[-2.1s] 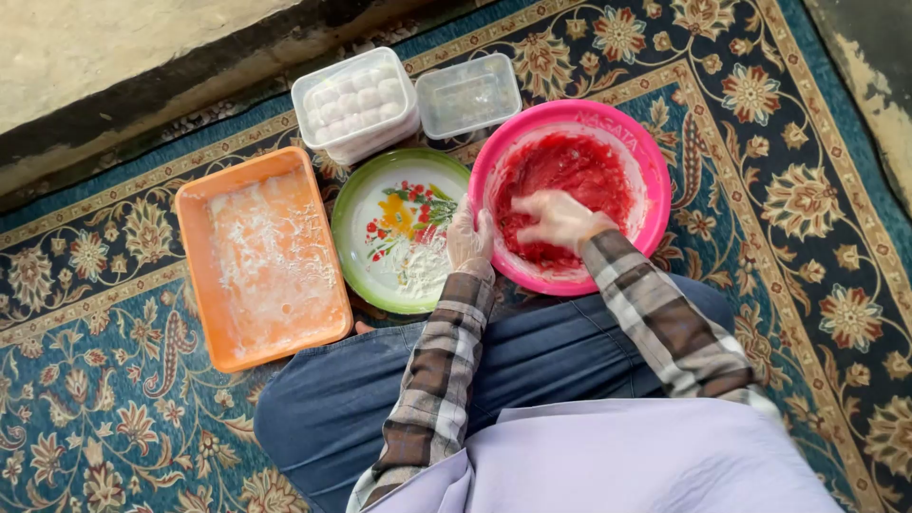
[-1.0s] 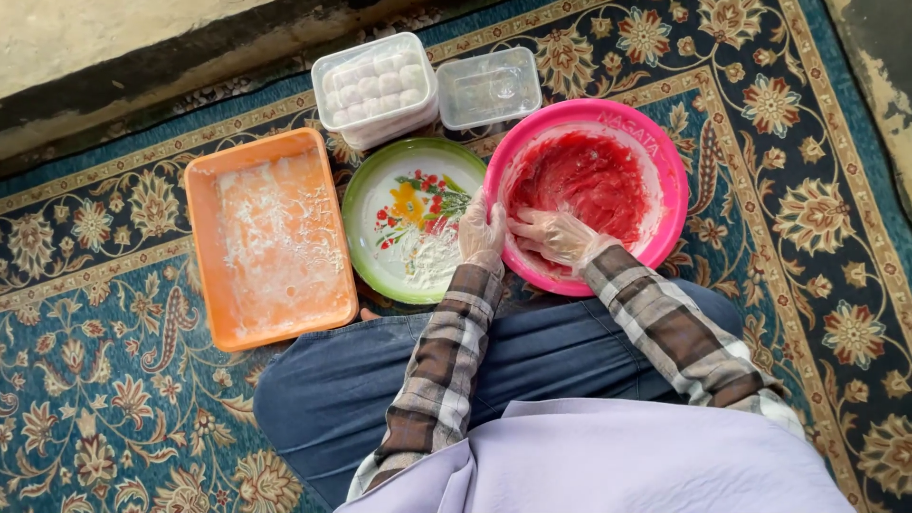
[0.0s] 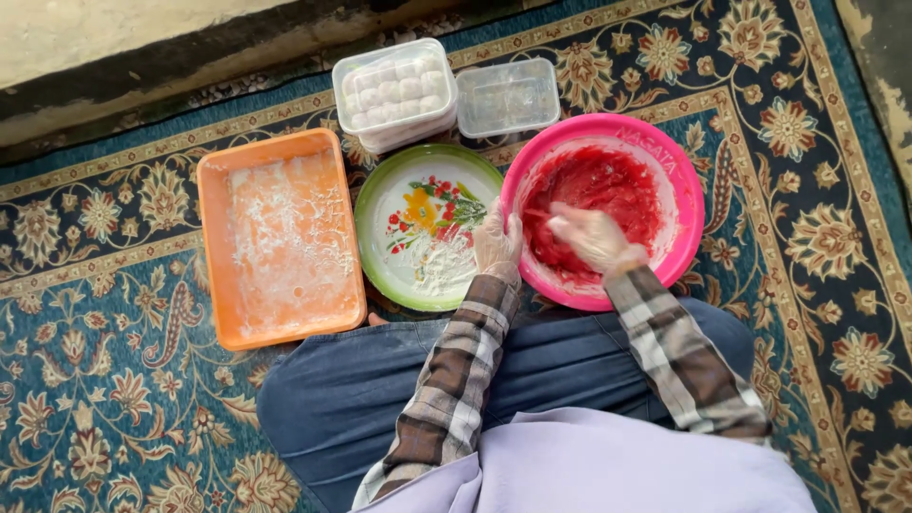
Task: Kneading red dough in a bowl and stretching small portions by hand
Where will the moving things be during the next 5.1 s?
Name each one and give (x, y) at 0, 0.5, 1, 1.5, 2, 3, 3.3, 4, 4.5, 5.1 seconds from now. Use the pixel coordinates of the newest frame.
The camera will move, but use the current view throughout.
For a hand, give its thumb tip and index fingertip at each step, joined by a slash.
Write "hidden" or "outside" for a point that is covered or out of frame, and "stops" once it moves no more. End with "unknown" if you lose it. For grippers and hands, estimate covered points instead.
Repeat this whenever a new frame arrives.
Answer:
right hand: (546, 227)/(549, 207) (582, 162)/(591, 160) (540, 170)/(545, 170) (529, 194)/(531, 192) (596, 167)/(599, 161) (531, 189)/(554, 176) (539, 178)/(558, 181) (563, 235)/(569, 198) (552, 261)/(525, 235) (550, 225)/(543, 212)

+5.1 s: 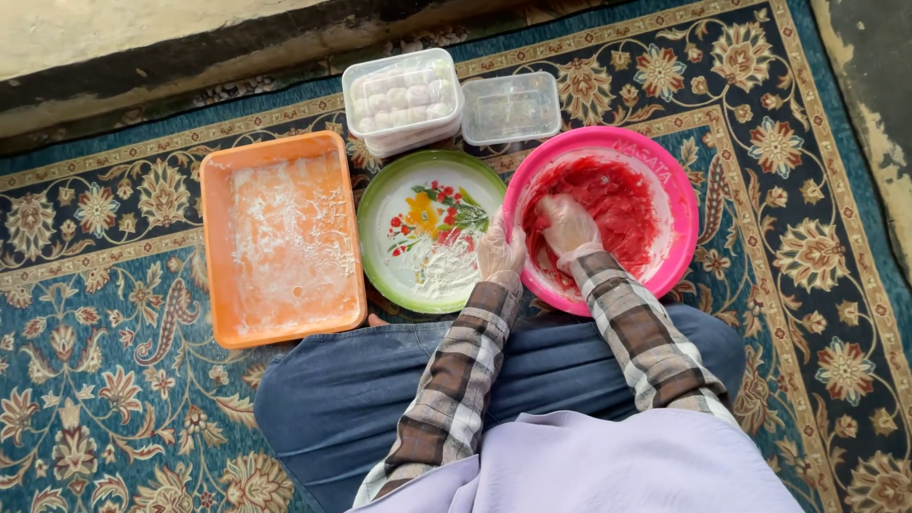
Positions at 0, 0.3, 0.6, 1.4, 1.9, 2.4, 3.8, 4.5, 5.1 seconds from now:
left hand: (515, 228)/(510, 209) (516, 225)/(512, 209) (516, 223)/(512, 208) (517, 226)/(513, 205) (513, 221)/(507, 202) (511, 224)/(506, 206) (509, 228)/(504, 212) (515, 235)/(510, 225) (601, 304)/(573, 258)
right hand: (550, 227)/(543, 215) (559, 223)/(553, 215) (529, 252)/(532, 208) (586, 180)/(611, 192) (573, 187)/(590, 198) (558, 228)/(567, 222) (533, 200)/(546, 204) (551, 267)/(554, 266) (672, 230)/(618, 191)

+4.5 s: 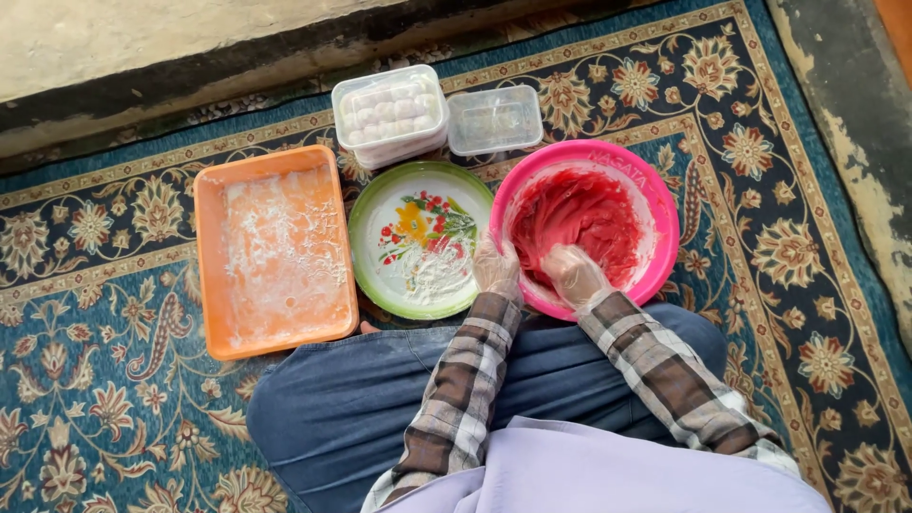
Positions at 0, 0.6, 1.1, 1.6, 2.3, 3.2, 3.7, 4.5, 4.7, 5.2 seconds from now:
left hand: (503, 239)/(498, 230) (585, 300)/(556, 257) (574, 330)/(580, 331) (574, 351)/(568, 333) (534, 288)/(519, 290) (513, 271)/(506, 276) stops
right hand: (539, 270)/(542, 268) (649, 227)/(596, 192) (617, 251)/(567, 211) (612, 246)/(567, 230) (559, 270)/(537, 240) (545, 273)/(549, 224) (530, 271)/(523, 261) (526, 235)/(522, 228) (520, 276)/(518, 237) (513, 241)/(526, 233)

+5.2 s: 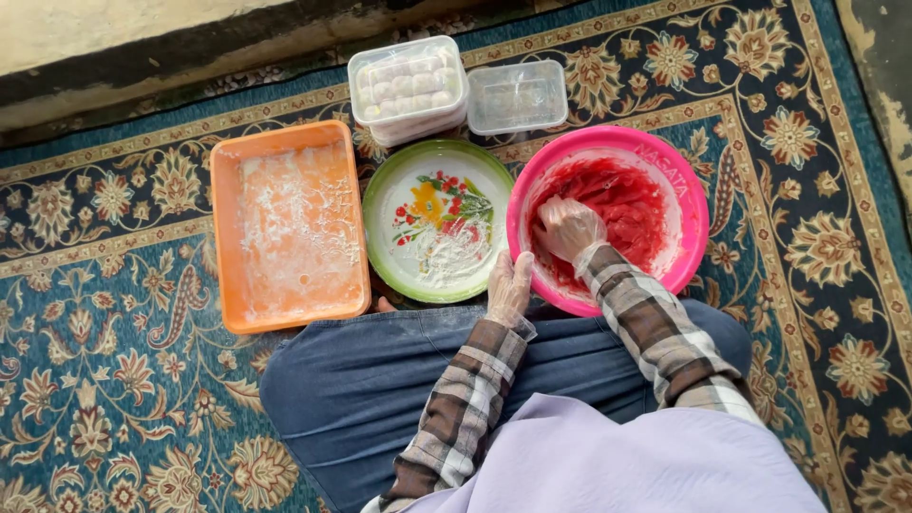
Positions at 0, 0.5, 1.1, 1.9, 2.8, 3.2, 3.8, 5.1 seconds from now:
left hand: (529, 252)/(524, 261) (530, 256)/(528, 264) (526, 256)/(526, 264) (524, 256)/(524, 262) (526, 259)/(525, 267) (562, 272)/(558, 284) (558, 279)/(553, 294) (524, 250)/(517, 235)
right hand: (533, 224)/(547, 215) (528, 230)/(536, 204) (540, 200)/(549, 208) (538, 207)/(546, 209) (584, 207)/(577, 177) (635, 221)/(631, 220) (599, 230)/(604, 215) (526, 250)/(522, 236)

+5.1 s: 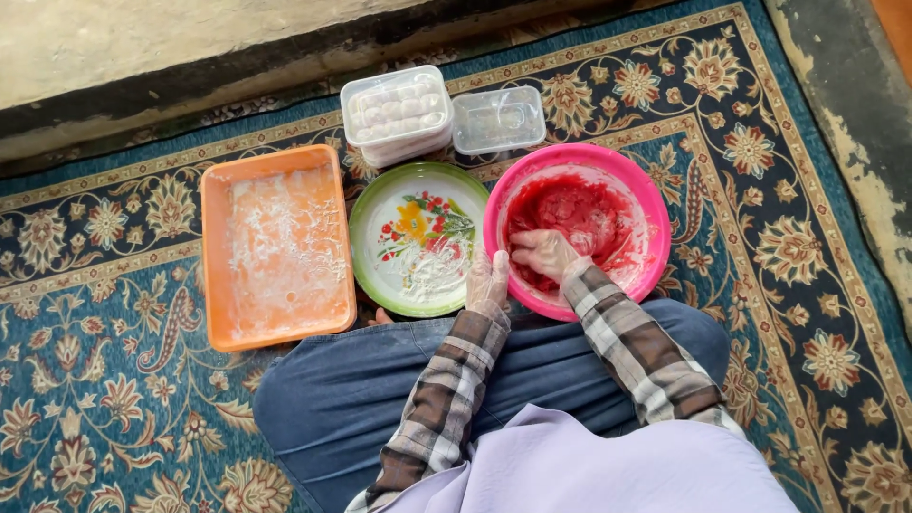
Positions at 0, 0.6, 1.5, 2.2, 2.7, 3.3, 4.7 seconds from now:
right hand: (510, 259)/(505, 246) (515, 246)/(515, 245) (513, 230)/(515, 232) (506, 231)/(513, 230) (502, 230)/(508, 228) (498, 224)/(508, 233) (508, 261)/(498, 257)

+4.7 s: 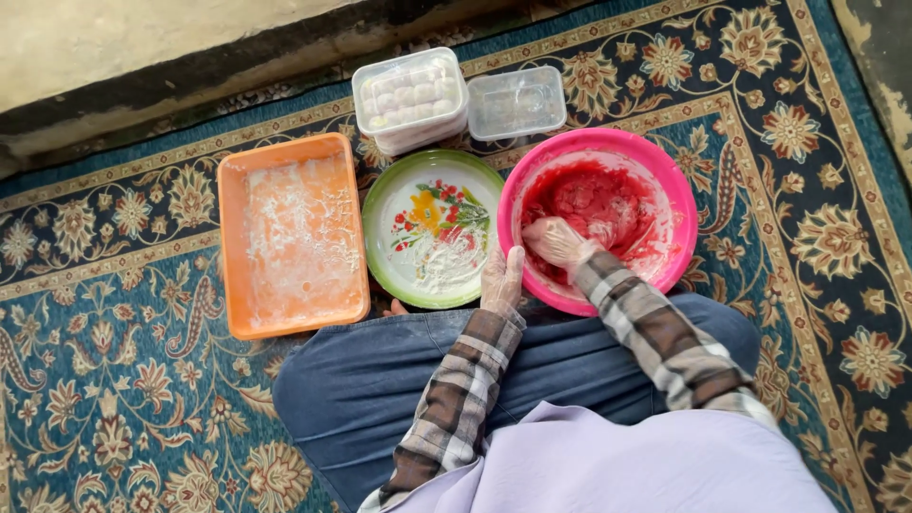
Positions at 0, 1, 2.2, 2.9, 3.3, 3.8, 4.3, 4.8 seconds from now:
right hand: (525, 250)/(515, 246) (533, 251)/(542, 244) (523, 253)/(528, 244) (530, 255)/(529, 242) (535, 262)/(529, 241) (531, 237)/(539, 231) (528, 245)/(528, 227) (532, 233)/(529, 234)

